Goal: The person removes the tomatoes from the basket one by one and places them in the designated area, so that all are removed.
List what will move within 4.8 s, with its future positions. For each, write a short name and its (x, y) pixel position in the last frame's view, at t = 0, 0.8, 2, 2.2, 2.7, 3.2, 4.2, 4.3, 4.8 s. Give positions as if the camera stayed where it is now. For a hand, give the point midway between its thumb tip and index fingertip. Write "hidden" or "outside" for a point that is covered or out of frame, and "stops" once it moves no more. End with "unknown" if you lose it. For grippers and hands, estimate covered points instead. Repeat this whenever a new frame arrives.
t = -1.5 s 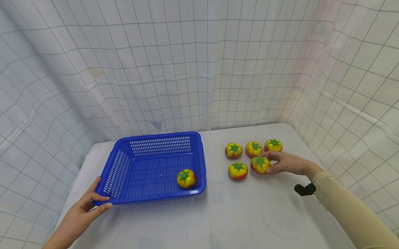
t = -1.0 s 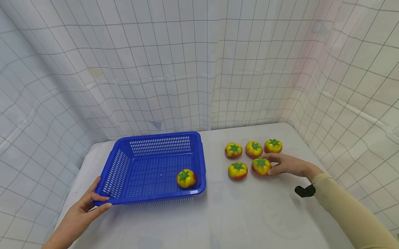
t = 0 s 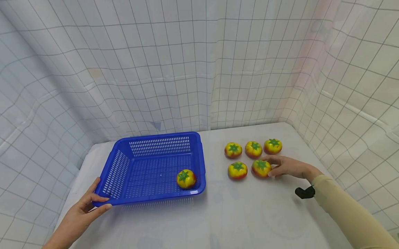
right hand: (258, 167) (258, 168) (259, 167) (259, 167) (263, 166) (267, 162) (247, 157) (243, 157) (221, 157)

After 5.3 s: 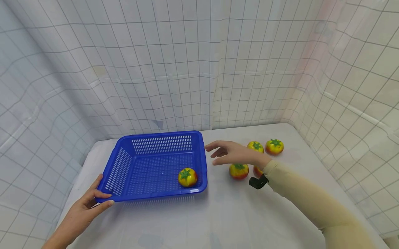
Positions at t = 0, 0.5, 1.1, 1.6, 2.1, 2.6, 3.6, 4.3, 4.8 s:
right hand: (203, 155) (186, 157) (175, 163) (176, 170) (179, 174) (181, 175) (178, 177) stops

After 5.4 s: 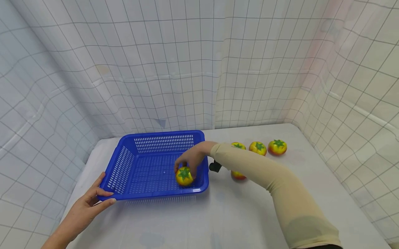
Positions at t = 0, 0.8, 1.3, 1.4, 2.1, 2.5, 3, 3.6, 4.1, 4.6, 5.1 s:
yellow-red tomato: (185, 176) (184, 163) (185, 160) (186, 158) (197, 153) (203, 151) (214, 149) (225, 151) (236, 152) (247, 152) (259, 151)
right hand: (178, 176) (178, 163) (180, 159) (180, 157) (191, 152) (198, 150) (207, 148) (219, 149) (230, 151) (243, 151) (254, 149)

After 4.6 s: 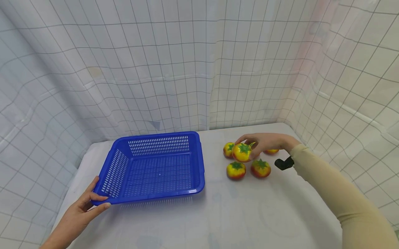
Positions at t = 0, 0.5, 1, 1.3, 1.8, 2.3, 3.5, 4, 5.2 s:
yellow-red tomato: (242, 152) (253, 150) (264, 151) (270, 154) (279, 158) (282, 160) (282, 164) stops
right hand: (238, 151) (249, 149) (258, 150) (264, 152) (273, 156) (277, 159) (277, 163) stops

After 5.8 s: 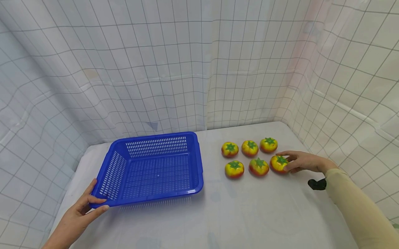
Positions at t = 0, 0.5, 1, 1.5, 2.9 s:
right hand: (274, 161) (274, 161) (274, 161) (274, 162) (281, 156)

